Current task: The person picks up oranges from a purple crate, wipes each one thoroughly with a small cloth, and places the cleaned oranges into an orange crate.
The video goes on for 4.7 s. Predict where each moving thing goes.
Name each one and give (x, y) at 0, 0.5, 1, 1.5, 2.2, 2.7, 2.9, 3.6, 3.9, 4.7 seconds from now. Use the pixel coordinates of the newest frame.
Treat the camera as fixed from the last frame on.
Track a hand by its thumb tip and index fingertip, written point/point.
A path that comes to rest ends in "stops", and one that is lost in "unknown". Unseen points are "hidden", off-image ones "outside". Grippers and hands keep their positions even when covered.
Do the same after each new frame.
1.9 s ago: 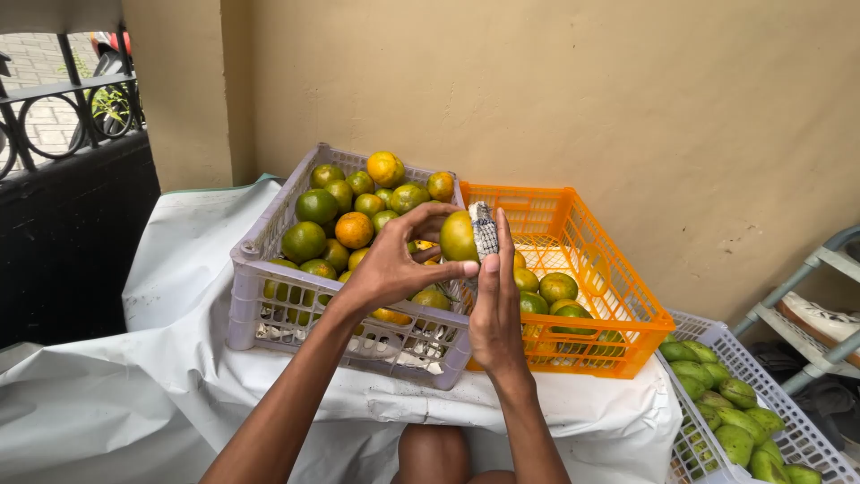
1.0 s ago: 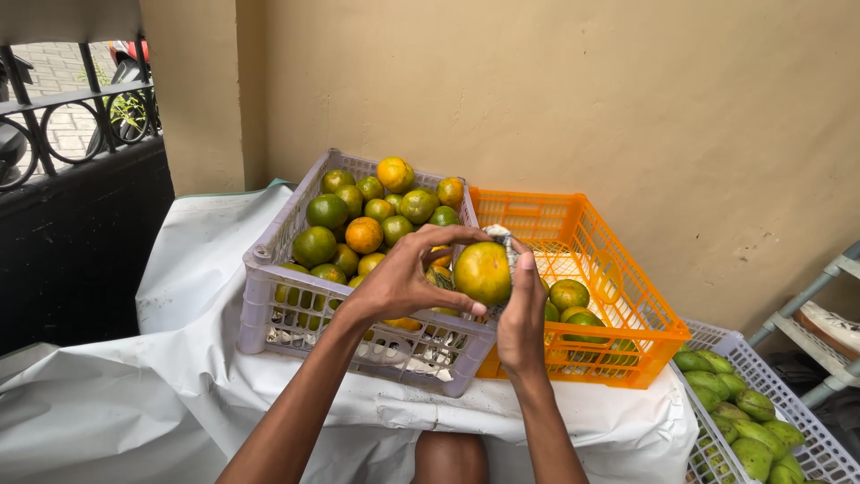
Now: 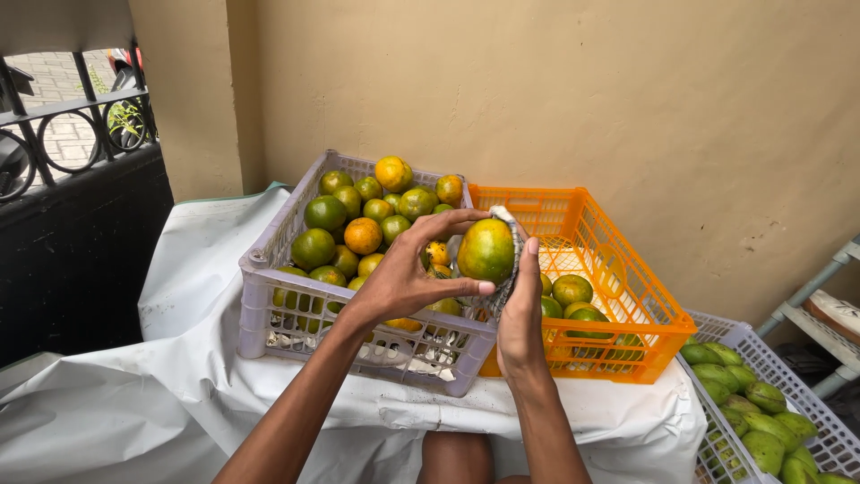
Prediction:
green-yellow orange: (486, 251) (497, 249) (482, 226) (509, 233) (497, 227) (523, 248) (542, 251) (538, 291) (547, 299) (554, 306)
checkered cloth: (508, 255) (469, 287) (485, 282) (502, 276) (634, 248) (633, 288) stops
left hand: (490, 292)/(489, 214) (497, 293)/(498, 220) (497, 268)/(483, 200) (509, 277)/(510, 205) (506, 265)/(494, 202) (515, 284)/(515, 225) (528, 284)/(533, 229) (544, 318)/(547, 291) (552, 312)/(551, 286) (380, 205)/(383, 186)
right hand: (530, 242)/(519, 206) (539, 235)/(495, 244) (556, 247)/(498, 229) (537, 256)/(539, 209) (716, 201)/(716, 184) (633, 267)/(637, 258) (627, 273)/(633, 264) (619, 274)/(630, 270) stops

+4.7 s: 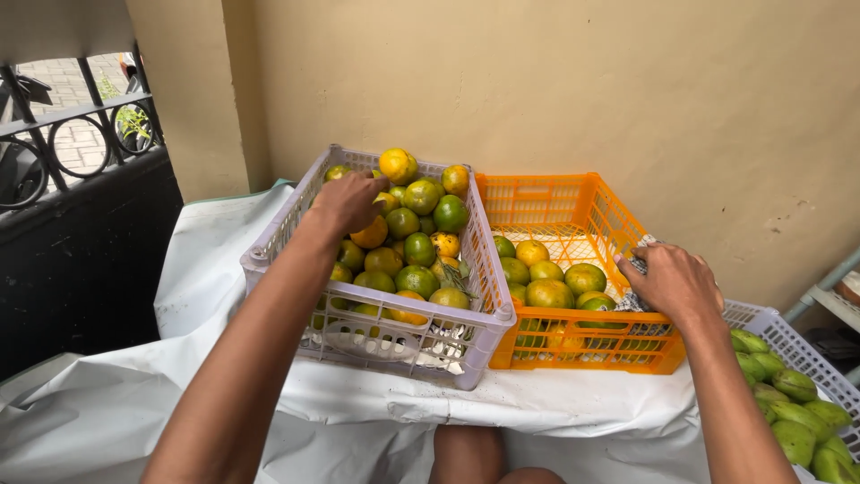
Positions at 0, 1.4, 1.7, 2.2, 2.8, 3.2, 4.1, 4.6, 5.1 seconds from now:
checkered cloth: (637, 276) (636, 275) (632, 259) (476, 214) (452, 214) (450, 221) (447, 224) (443, 232) (443, 231)
ripe yellow-orange orange: (368, 231) (441, 212) (438, 219) (439, 221) (427, 203) (424, 205) (421, 210) (420, 208) (422, 218)
left hand: (379, 203)/(382, 183) (445, 237)/(426, 184) (447, 248)/(432, 195) (443, 249)/(433, 194) (434, 240)/(424, 175) (431, 241)/(423, 172) (434, 248)/(426, 177) (433, 243)/(424, 179) (435, 249)/(428, 187)
right hand: (626, 263)/(641, 256) (625, 265)/(637, 260) (627, 243)/(638, 221) (495, 233)/(490, 180) (422, 255)/(446, 185) (420, 254)/(449, 187) (418, 255)/(445, 187) stops

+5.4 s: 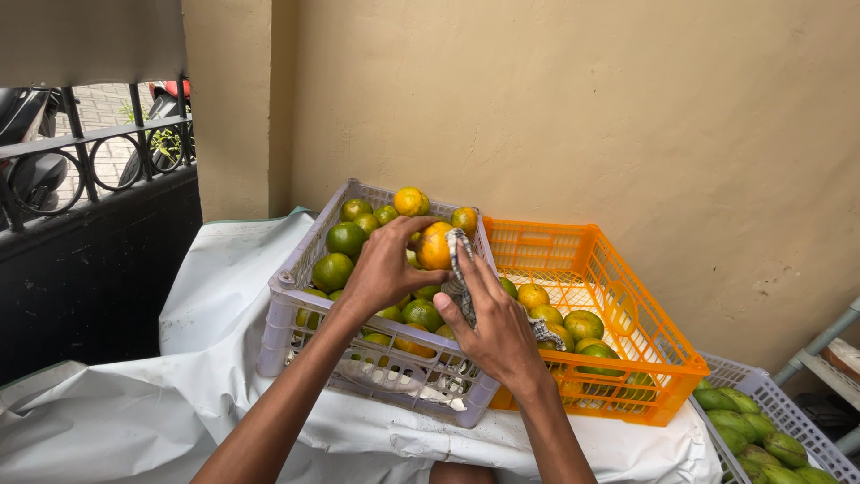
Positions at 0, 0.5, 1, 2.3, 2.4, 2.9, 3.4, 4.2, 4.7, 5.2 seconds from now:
checkered cloth: (460, 266) (460, 266) (456, 268) (464, 276) (465, 274) (465, 263) (459, 262) (470, 252) (465, 256) (449, 255)
ripe yellow-orange orange: (437, 247) (439, 248) (438, 248) (451, 276) (451, 275) (447, 266) (436, 263) (450, 261) (442, 251) (432, 250)
left hand: (444, 275)/(434, 223) (452, 279)/(444, 215) (443, 275)/(433, 228) (438, 299)/(447, 254) (438, 298)/(449, 251) (450, 288)/(439, 242) (442, 289)/(429, 245) (453, 300)/(449, 245) (444, 285)/(440, 229) (445, 281)/(429, 229)
right hand: (442, 297)/(460, 246) (442, 295)/(461, 237) (433, 292)/(457, 236) (442, 287)/(466, 251) (442, 285)/(468, 248) (451, 271)/(468, 240) (454, 278)/(468, 240) (470, 271)/(474, 235) (459, 277)/(468, 235) (439, 284)/(456, 238)

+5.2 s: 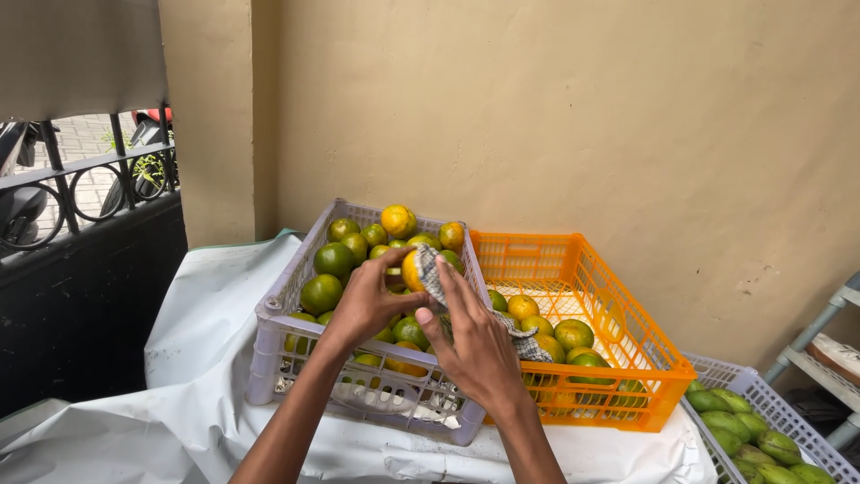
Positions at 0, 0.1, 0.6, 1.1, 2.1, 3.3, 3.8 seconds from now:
checkered cloth: (433, 276) (431, 274) (443, 273) (449, 273) (449, 284) (445, 288) (426, 282)
ripe yellow-orange orange: (417, 270) (416, 270) (428, 279) (441, 295) (429, 275) (434, 296) (425, 296)
left hand: (431, 301)/(413, 249) (431, 302)/(413, 248) (434, 307)/(423, 252) (434, 324)/(434, 265) (441, 305)/(425, 250) (443, 321)/(431, 264) (440, 317)/(418, 263)
right hand: (424, 305)/(440, 258) (425, 307)/(439, 255) (428, 307)/(448, 258) (432, 306)/(456, 259) (431, 314)/(453, 252) (432, 318)/(444, 264) (415, 327)/(426, 269)

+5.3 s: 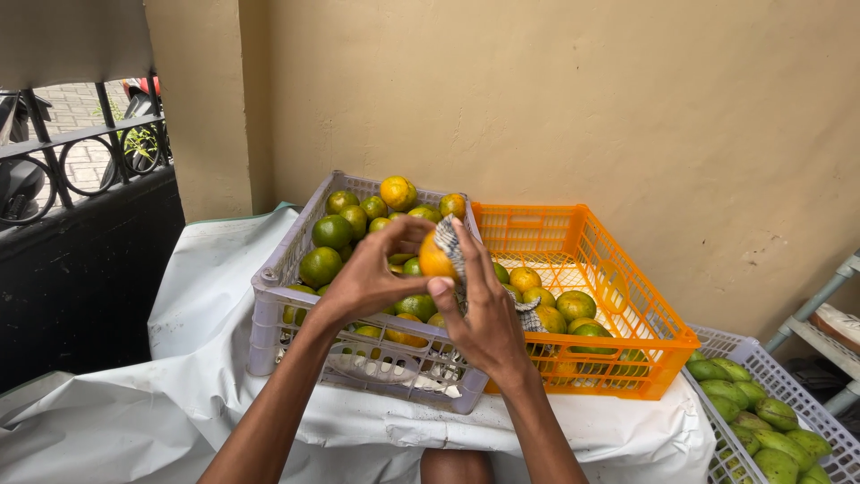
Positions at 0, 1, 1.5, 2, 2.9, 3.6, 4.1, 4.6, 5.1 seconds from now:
checkered cloth: (451, 250) (456, 257) (452, 256) (438, 259) (446, 263) (458, 259) (436, 257) (432, 258) (446, 258)
ripe yellow-orange orange: (437, 255) (439, 252) (433, 249) (429, 237) (426, 237) (428, 236) (417, 234) (417, 238) (434, 272)
left hand: (443, 279)/(431, 226) (448, 278)/(432, 229) (437, 278)/(432, 220) (437, 275)/(422, 218) (437, 270)/(421, 211) (441, 269)/(424, 212) (432, 265)/(415, 207) (430, 271)/(416, 216) (445, 290)/(444, 230)
right hand: (435, 280)/(454, 221) (448, 278)/(467, 230) (437, 280)/(460, 228) (426, 291)/(441, 230) (427, 295)/(452, 223) (439, 284)/(463, 232) (419, 296)/(442, 228) (417, 294)/(444, 225) (430, 287)/(460, 221)

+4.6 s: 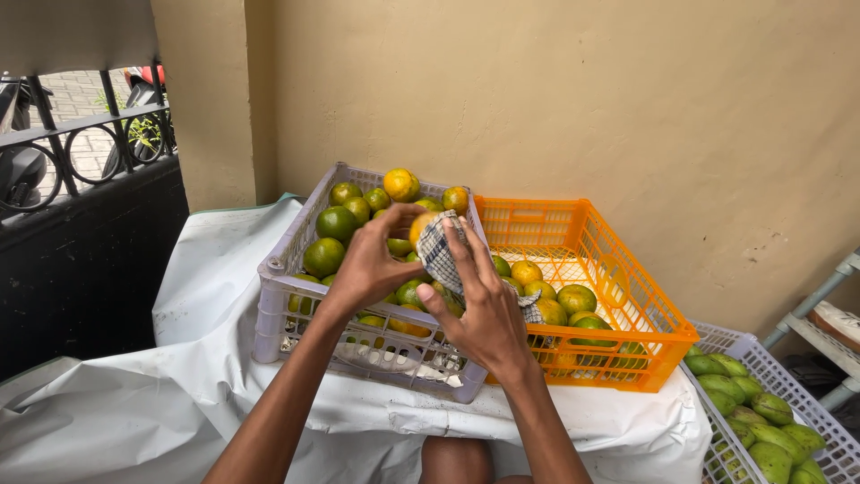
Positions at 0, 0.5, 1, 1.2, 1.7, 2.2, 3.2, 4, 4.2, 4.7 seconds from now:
checkered cloth: (438, 250) (452, 251) (454, 253) (456, 253) (446, 254) (439, 261) (457, 250) (456, 253) (459, 239) (437, 229)
ripe yellow-orange orange: (423, 231) (440, 265) (441, 269) (440, 234) (430, 227) (430, 235) (442, 266) (437, 267) (448, 262) (430, 202)
left hand: (435, 264)/(422, 209) (451, 283)/(450, 223) (453, 283)/(447, 230) (451, 264)/(442, 206) (443, 254)/(429, 200) (443, 267)/(436, 204) (458, 291)/(452, 226) (455, 297)/(453, 226) (457, 291)/(449, 226) (442, 246)/(423, 186)
right hand: (423, 286)/(450, 218) (436, 278)/(466, 214) (449, 274)/(467, 220) (440, 280)/(467, 216) (429, 292)/(458, 221) (421, 299)/(443, 226) (463, 268)/(467, 225) (462, 266)/(470, 222) (472, 237)/(464, 218) (430, 244)/(448, 198)

